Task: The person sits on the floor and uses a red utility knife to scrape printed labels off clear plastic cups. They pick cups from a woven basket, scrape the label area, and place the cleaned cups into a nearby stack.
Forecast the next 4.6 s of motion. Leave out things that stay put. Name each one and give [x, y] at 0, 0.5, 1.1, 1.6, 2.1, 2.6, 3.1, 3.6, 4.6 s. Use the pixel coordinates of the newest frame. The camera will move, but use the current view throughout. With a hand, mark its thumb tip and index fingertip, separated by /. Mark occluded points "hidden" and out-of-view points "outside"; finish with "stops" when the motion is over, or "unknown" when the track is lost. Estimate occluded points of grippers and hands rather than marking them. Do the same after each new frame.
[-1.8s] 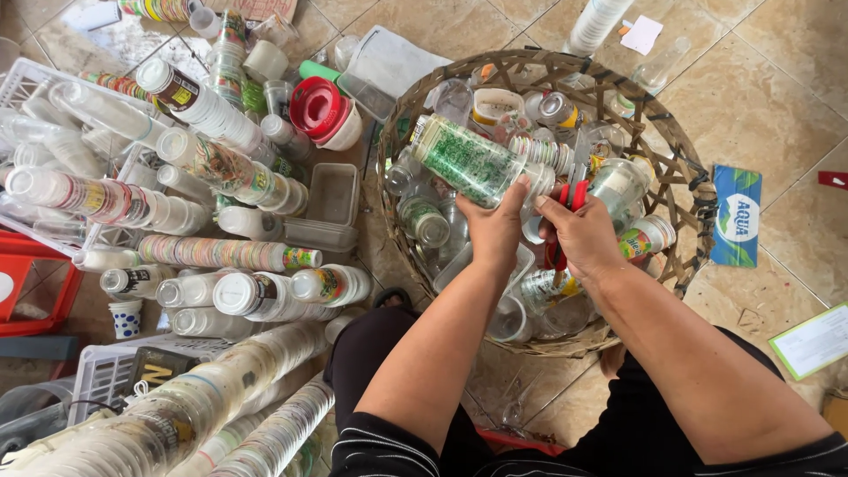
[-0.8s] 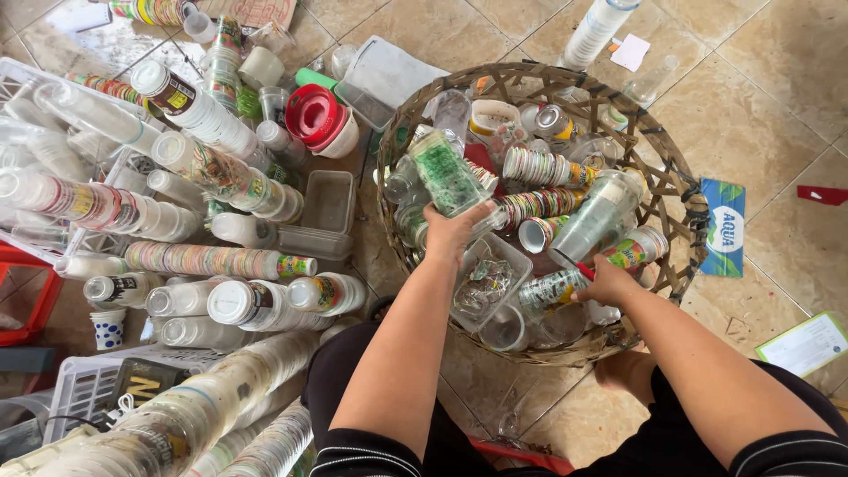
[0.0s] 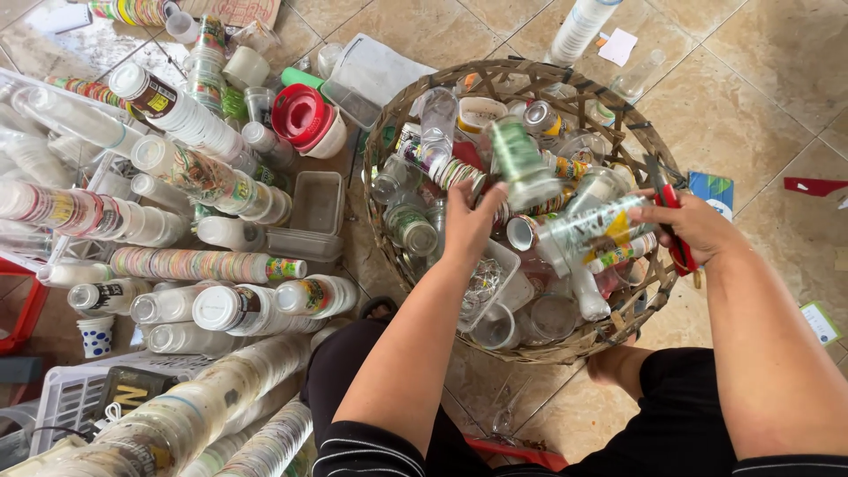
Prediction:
red utility knife: [670, 215] [640, 222] [626, 191] [601, 180] [617, 212] [653, 179] [645, 192] [651, 189] [590, 200]
stack of green-printed clear cups: [521, 162] [555, 137] stops
clear cup with yellow and brown label: [596, 233] [575, 199] [562, 195] [527, 195] [553, 194] [576, 197] [570, 211] [569, 217] [542, 214]
left hand: [500, 191]/[474, 181] [542, 234]/[513, 181] [521, 224]/[500, 178] [525, 227]/[482, 162] [529, 223]/[495, 175] [532, 219]/[517, 184] [519, 204]/[510, 193] [512, 208]/[518, 214] [552, 224]/[527, 181]
right hand: [639, 215]/[632, 199] [632, 163]/[615, 187] [614, 157]/[604, 176] [547, 200]/[564, 172] [605, 159]/[604, 190] [634, 157]/[631, 167] [623, 175]/[617, 180] [627, 178]/[630, 188] [557, 216]/[566, 200]

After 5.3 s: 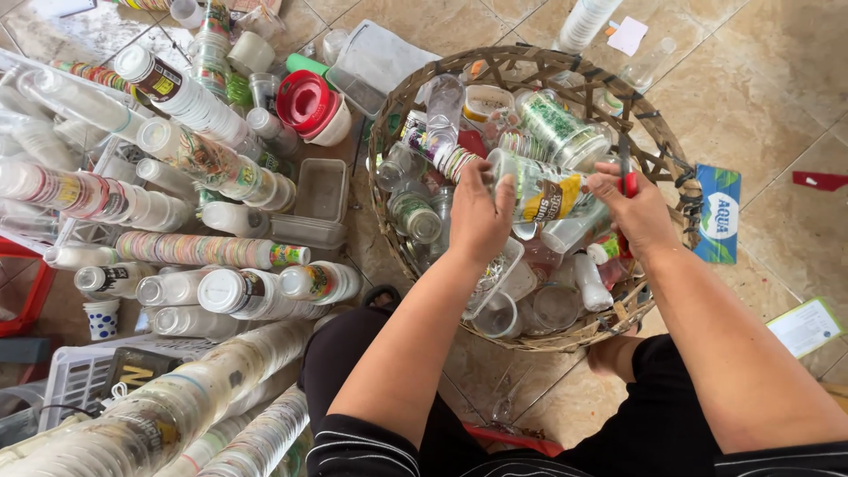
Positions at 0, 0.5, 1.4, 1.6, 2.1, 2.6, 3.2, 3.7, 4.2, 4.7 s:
red utility knife: [628, 179] [634, 187] [570, 200] [565, 205] [621, 180] [696, 166] [605, 203] [589, 228] [658, 219] [616, 240]
clear cup with yellow and brown label: [543, 193] [560, 205] [531, 185] [530, 191] [585, 176] [633, 141] [555, 200] stops
frosted cup with teal print: hidden hidden hidden hidden [537, 192] [465, 129] [531, 185] [542, 193] [446, 152] [480, 186]
tall stack of clear cups: [578, 225] [578, 225] [578, 225] [578, 225] [578, 225] [578, 225] [578, 225] [578, 225] [578, 225] [593, 203]
left hand: [510, 177]/[489, 166] [508, 185]/[490, 187] [521, 193]/[510, 203] [526, 201]/[516, 208] [518, 201]/[509, 208] [423, 146]/[409, 142] [499, 165]/[476, 157] [557, 237]/[516, 156] [480, 167]/[405, 134] [504, 212]/[453, 162]
right hand: [589, 178]/[599, 169] [601, 167]/[603, 183] [524, 212]/[545, 207] [527, 222]/[541, 210] [585, 193]/[600, 186] [665, 161]/[683, 156] [595, 163]/[594, 174] [594, 175]/[575, 190] [634, 195]/[647, 200] [590, 208]/[621, 222]

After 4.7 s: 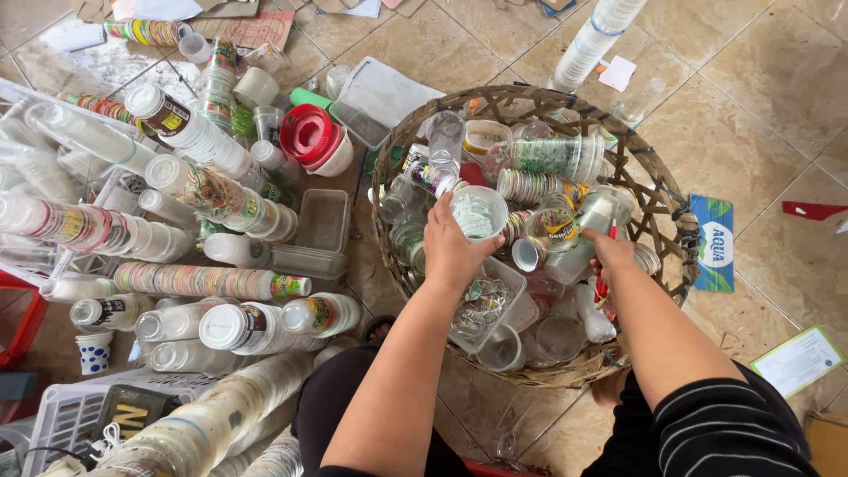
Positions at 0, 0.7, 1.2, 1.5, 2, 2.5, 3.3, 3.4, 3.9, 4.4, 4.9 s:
red utility knife: [607, 262] [710, 251] [657, 257] [634, 257] [644, 246] [698, 235] [693, 240] [699, 239] [688, 233] [626, 294] [594, 297]
frosted cup with teal print: [477, 215] [565, 277] [579, 296] [588, 280] [601, 288] [640, 240] [663, 236] [664, 231] [647, 241] stops
tall stack of clear cups: [590, 235] [682, 208] [604, 224] stops
clear cup with green-edged rim: hidden hidden hidden hidden hidden hidden [399, 195] [398, 194] [393, 175] [517, 262] [536, 294]
left hand: [501, 240]/[450, 192] [569, 287]/[536, 232] [584, 311]/[551, 252] [596, 306]/[557, 247] [463, 216]/[432, 196] [409, 231]/[391, 208] [398, 219]/[379, 198] [401, 218]/[381, 198] [383, 180]/[356, 159] [446, 260]/[463, 227] [560, 363]/[524, 257]
right hand: [580, 232]/[611, 246] [686, 218]/[696, 213] [623, 248]/[626, 256] [609, 266]/[608, 260] [621, 260]/[616, 254] [675, 231]/[676, 232] [671, 237]/[677, 236] [677, 236]/[682, 235] [667, 228]/[672, 225] [606, 267]/[581, 261] [562, 291]/[564, 289]

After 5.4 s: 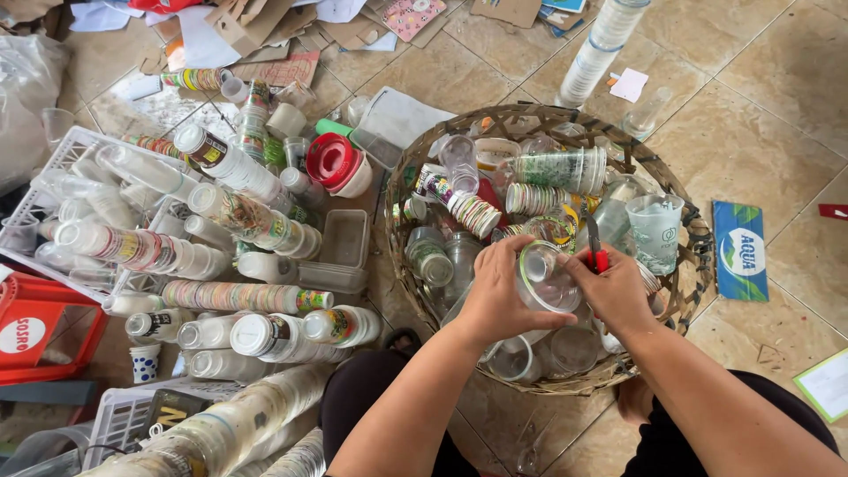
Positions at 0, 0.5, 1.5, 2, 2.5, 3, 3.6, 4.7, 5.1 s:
red utility knife: [598, 258] [609, 256] [602, 282] [601, 297] [606, 266] [574, 281] [564, 282] stops
clear cup with green-edged rim: [547, 278] [542, 267] [521, 302] [517, 324] [531, 303] [501, 261] [488, 272] [483, 292] [470, 282]
left hand: [567, 321]/[531, 238] [551, 310]/[531, 228] [510, 290]/[537, 262] [504, 298]/[545, 297] [508, 310]/[542, 261] [512, 299]/[493, 219] [496, 309]/[485, 230] [481, 317]/[496, 254] [470, 307]/[474, 238]
right hand: [558, 258]/[567, 268] [576, 243]/[586, 267] [589, 299]/[567, 259] [591, 316]/[569, 288] [596, 277]/[581, 254] [567, 293]/[549, 260] [561, 296]/[538, 269] [549, 283]/[525, 263] [555, 290]/[532, 265]

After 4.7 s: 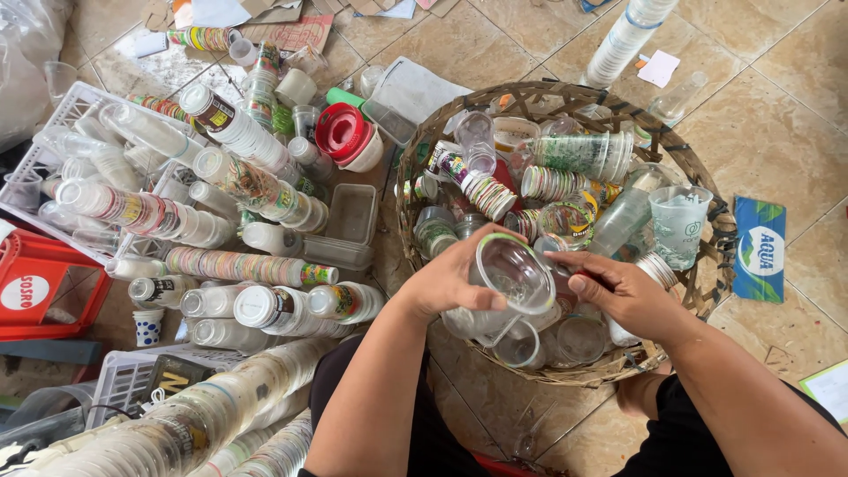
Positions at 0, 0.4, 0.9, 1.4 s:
red utility knife: [580, 276] [584, 274] [582, 283] [614, 278]
clear cup with green-edged rim: [505, 281] [490, 270] [503, 290] [531, 264]
left hand: [503, 307]/[519, 242] [490, 295]/[496, 224] [492, 305]/[509, 249] [508, 254]/[508, 205]
right hand: [572, 275]/[547, 253] [577, 282]/[554, 255] [578, 296]/[551, 270] [599, 255]/[578, 240]

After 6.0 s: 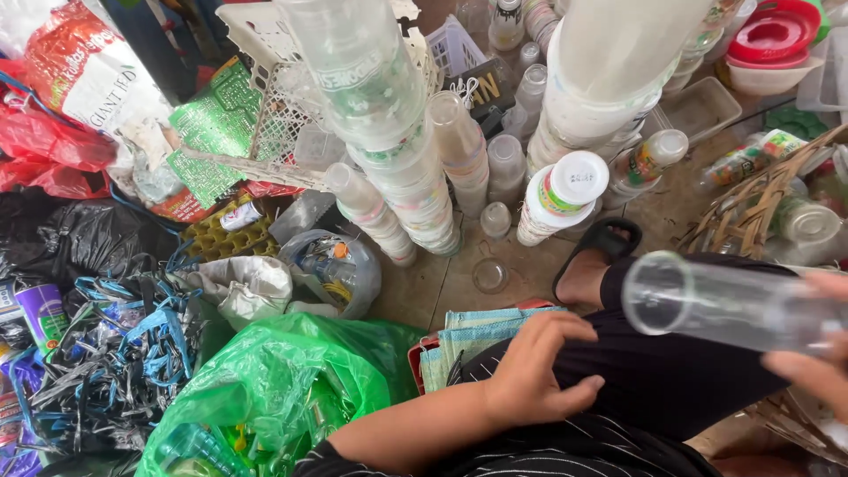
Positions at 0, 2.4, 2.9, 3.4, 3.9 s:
clear cup with green-edged rim: [722, 302] [556, 216] [584, 216] [631, 215] [631, 215]
left hand: [597, 384]/[594, 340] [545, 245]/[552, 209] [656, 212]/[661, 197] outside outside
right hand: [750, 367]/[778, 281] outside outside outside outside

